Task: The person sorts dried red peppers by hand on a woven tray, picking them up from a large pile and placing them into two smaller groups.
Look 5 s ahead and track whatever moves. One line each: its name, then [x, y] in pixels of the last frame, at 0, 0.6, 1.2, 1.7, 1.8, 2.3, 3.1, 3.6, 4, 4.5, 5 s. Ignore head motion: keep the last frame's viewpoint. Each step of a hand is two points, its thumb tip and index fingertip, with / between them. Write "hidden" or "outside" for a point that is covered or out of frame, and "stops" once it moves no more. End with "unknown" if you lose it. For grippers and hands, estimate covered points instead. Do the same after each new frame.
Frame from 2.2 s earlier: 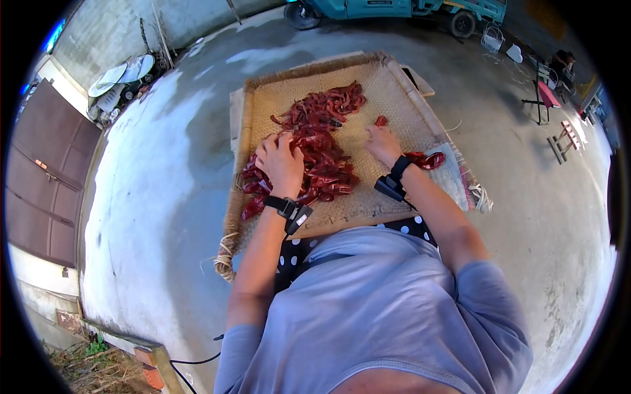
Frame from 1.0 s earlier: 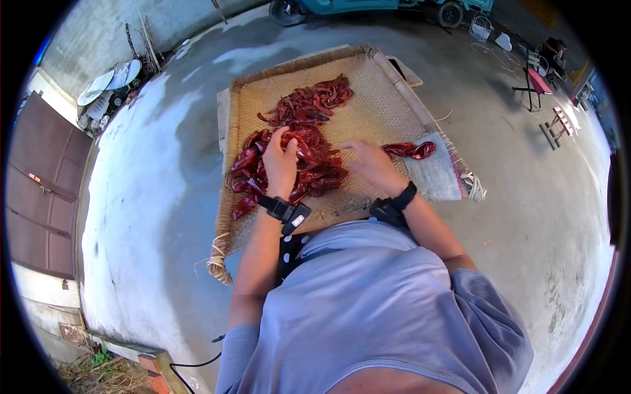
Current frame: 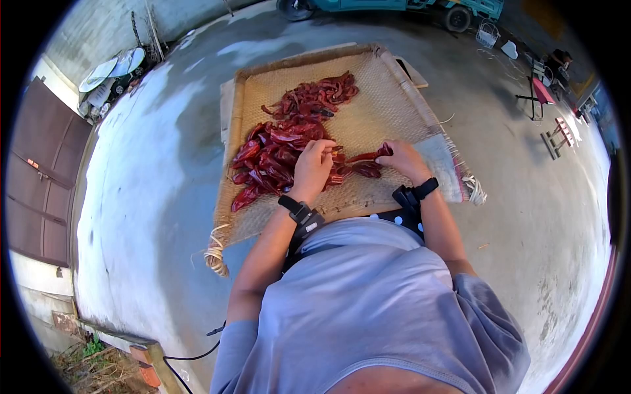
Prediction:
dried red pepper: [373, 155] [373, 146] [366, 154] [371, 144] [368, 141] [352, 165] hidden hidden hidden hidden hidden
small dried red pepper: hidden hidden hidden hidden hidden hidden [357, 156] [372, 140] [386, 128] stops
dried red pepper: hidden hidden hidden hidden hidden hidden hidden hidden [339, 173] [399, 138] [399, 138]
left hand: [328, 156]/[331, 144] [306, 143]/[301, 134] [317, 138]/[312, 131] [333, 161]/[335, 147] [334, 168]/[330, 146] [330, 169]/[321, 145] [325, 170]/[320, 150] [324, 170]/[320, 150] [323, 168]/[320, 152] stops
right hand: [379, 160]/[382, 155] [369, 146]/[369, 142] [361, 143]/[357, 143] [372, 138]/[367, 139] [364, 137]/[364, 141] [369, 171]/[373, 161] [356, 160]/[363, 154] [372, 139]/[374, 131] [350, 177]/[348, 167] [360, 164]/[355, 152] [373, 156]/[370, 147]

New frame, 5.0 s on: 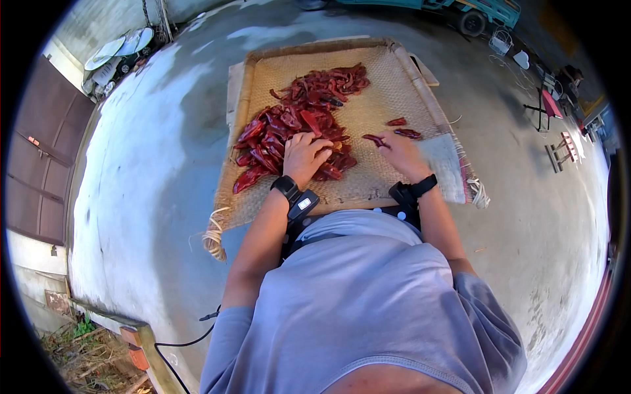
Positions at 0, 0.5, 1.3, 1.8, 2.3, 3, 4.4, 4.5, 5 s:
dried red pepper: [376, 141] [402, 135] [402, 135] [402, 135] [402, 135] [402, 135] hidden hidden hidden
dried red pepper: hidden hidden [348, 134] [395, 128] [413, 133] stops
dried red pepper: hidden hidden hidden hidden [336, 148] [397, 150] stops
dried red pepper: hidden hidden hidden hidden hidden hidden [340, 143] [341, 142] [380, 126]
left hand: [328, 153]/[329, 144] [315, 136]/[315, 131] [325, 145]/[317, 141] [322, 146]/[318, 133] [319, 143]/[315, 124] [325, 147]/[322, 123] [327, 149]/[328, 141] [327, 149]/[328, 140] [322, 142]/[321, 132]
right hand: [381, 149]/[378, 140] [355, 149]/[351, 136] [366, 129]/[367, 129] [392, 135]/[395, 127] [334, 153]/[327, 139] [355, 143]/[355, 129] [349, 148]/[346, 142] [350, 145]/[347, 139] [387, 127]/[389, 122]

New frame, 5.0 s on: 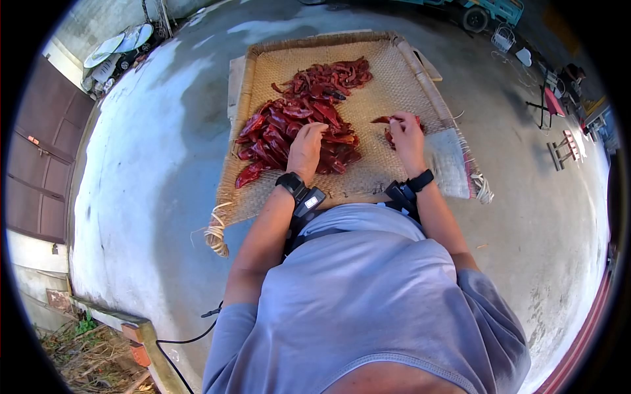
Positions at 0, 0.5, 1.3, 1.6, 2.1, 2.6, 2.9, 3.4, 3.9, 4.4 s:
thin dried red pepper: hidden [342, 140] [341, 137] [366, 124] [391, 121] hidden hidden hidden hidden hidden
dried red pepper: hidden hidden hidden hidden [356, 137] [394, 120] [401, 121] hidden hidden hidden
left hand: [326, 136]/[324, 126] [336, 147]/[335, 137] [324, 144]/[327, 140] [325, 147]/[329, 143] [329, 147]/[340, 143] [328, 161]/[336, 154] [326, 155]/[334, 148] [318, 148]/[328, 138] [325, 150]/[330, 144] [339, 167]/[336, 151]
right hand: [391, 121]/[393, 116] [351, 144]/[349, 137] [353, 143]/[350, 135] [378, 133]/[377, 126] [363, 144]/[362, 135] [396, 123]/[398, 118] [358, 152]/[358, 145] [352, 155]/[354, 149] [358, 154]/[353, 143] [360, 154]/[358, 140]

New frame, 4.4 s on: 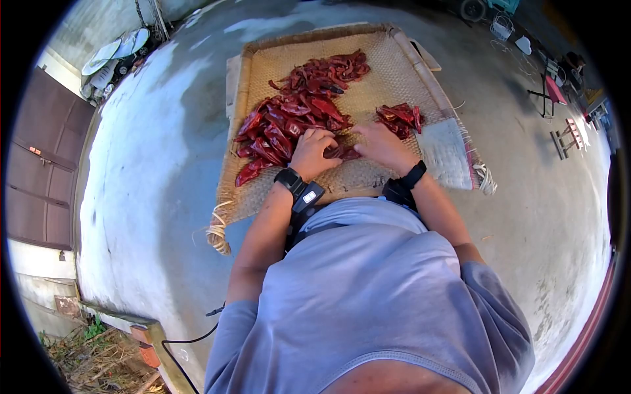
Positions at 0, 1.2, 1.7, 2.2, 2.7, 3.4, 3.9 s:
dark dried red pepper: [344, 153] [395, 116] [398, 128] hidden hidden hidden hidden
dried red pepper: hidden hidden [351, 145] [382, 112] [395, 109] hidden hidden
left hand: [338, 162]/[334, 146] [320, 128]/[320, 128] [323, 130]/[324, 130] [323, 131]/[325, 130] [327, 133]/[329, 132] [328, 137]/[331, 126] [339, 149]/[341, 140]
right hand: [358, 147]/[356, 133] [399, 117]/[402, 107] [351, 155]/[346, 146] [391, 120]/[393, 113] [376, 128]/[377, 116] [397, 119]/[400, 107] [351, 143]/[350, 138]

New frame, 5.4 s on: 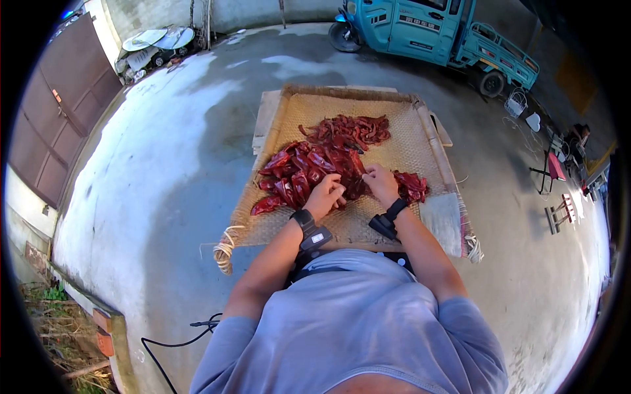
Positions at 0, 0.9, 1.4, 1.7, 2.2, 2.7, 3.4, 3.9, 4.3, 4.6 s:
dried red pepper: [359, 165] [370, 184] hidden hidden hidden hidden hidden hidden hidden hidden
dried red pepper: hidden hidden [354, 179] [393, 186] [418, 185] hidden hidden hidden hidden hidden
long dried red pepper: hidden hidden hidden hidden hidden [354, 184] [360, 189] [363, 200] [428, 194] [428, 191]
left hand: [341, 188]/[339, 176] [343, 202]/[352, 193] [342, 198]/[347, 190] [341, 196]/[347, 190] [340, 195]/[346, 190] [339, 185]/[341, 186] [346, 189]/[343, 178] [346, 194]/[347, 192] [335, 188]/[341, 183] [334, 190]/[341, 183]
right hand: [363, 177]/[366, 172] [379, 188]/[375, 172] [366, 183]/[365, 174] [404, 176]/[404, 169] [383, 196]/[381, 191] [368, 188]/[368, 182] [378, 200]/[379, 195] [381, 206]/[381, 201] [430, 199]/[432, 190] [361, 193]/[355, 185]

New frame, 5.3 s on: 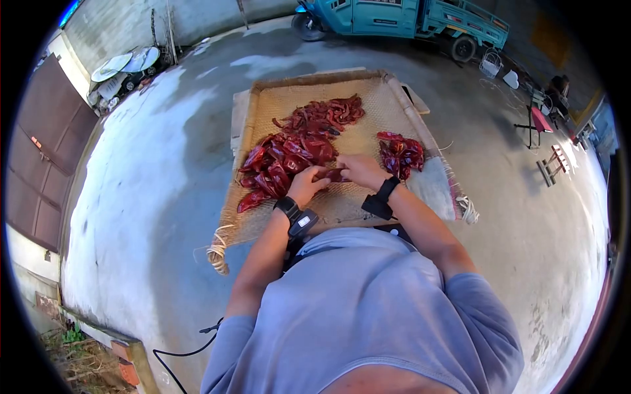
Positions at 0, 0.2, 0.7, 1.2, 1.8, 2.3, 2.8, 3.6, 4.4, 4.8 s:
broad dried red pepper: [333, 175] [340, 178] [382, 182] stops
dried red pepper: hidden hidden hidden [324, 167] [391, 155] hidden hidden hidden hidden hidden
dried red pepper: hidden hidden hidden hidden hidden [329, 161] [374, 142] hidden hidden hidden
dried red pepper: hidden hidden hidden hidden hidden hidden hidden [334, 151] [354, 139] [347, 145]
left hand: [327, 180]/[326, 171] [327, 181]/[329, 175] [319, 172]/[316, 166] [318, 171]/[314, 160] [317, 175]/[320, 170] [317, 176]/[320, 170] [316, 175]/[320, 167] [316, 175]/[320, 168] [315, 170]/[318, 166] [318, 168]/[317, 162]
right hand: [343, 174]/[344, 169] [346, 177]/[342, 174] [367, 161]/[360, 147] [335, 162]/[332, 158] [392, 154]/[393, 146] [329, 159]/[330, 156] [374, 148]/[372, 139] [335, 161]/[334, 155] [366, 144]/[363, 144] [360, 145]/[361, 141]

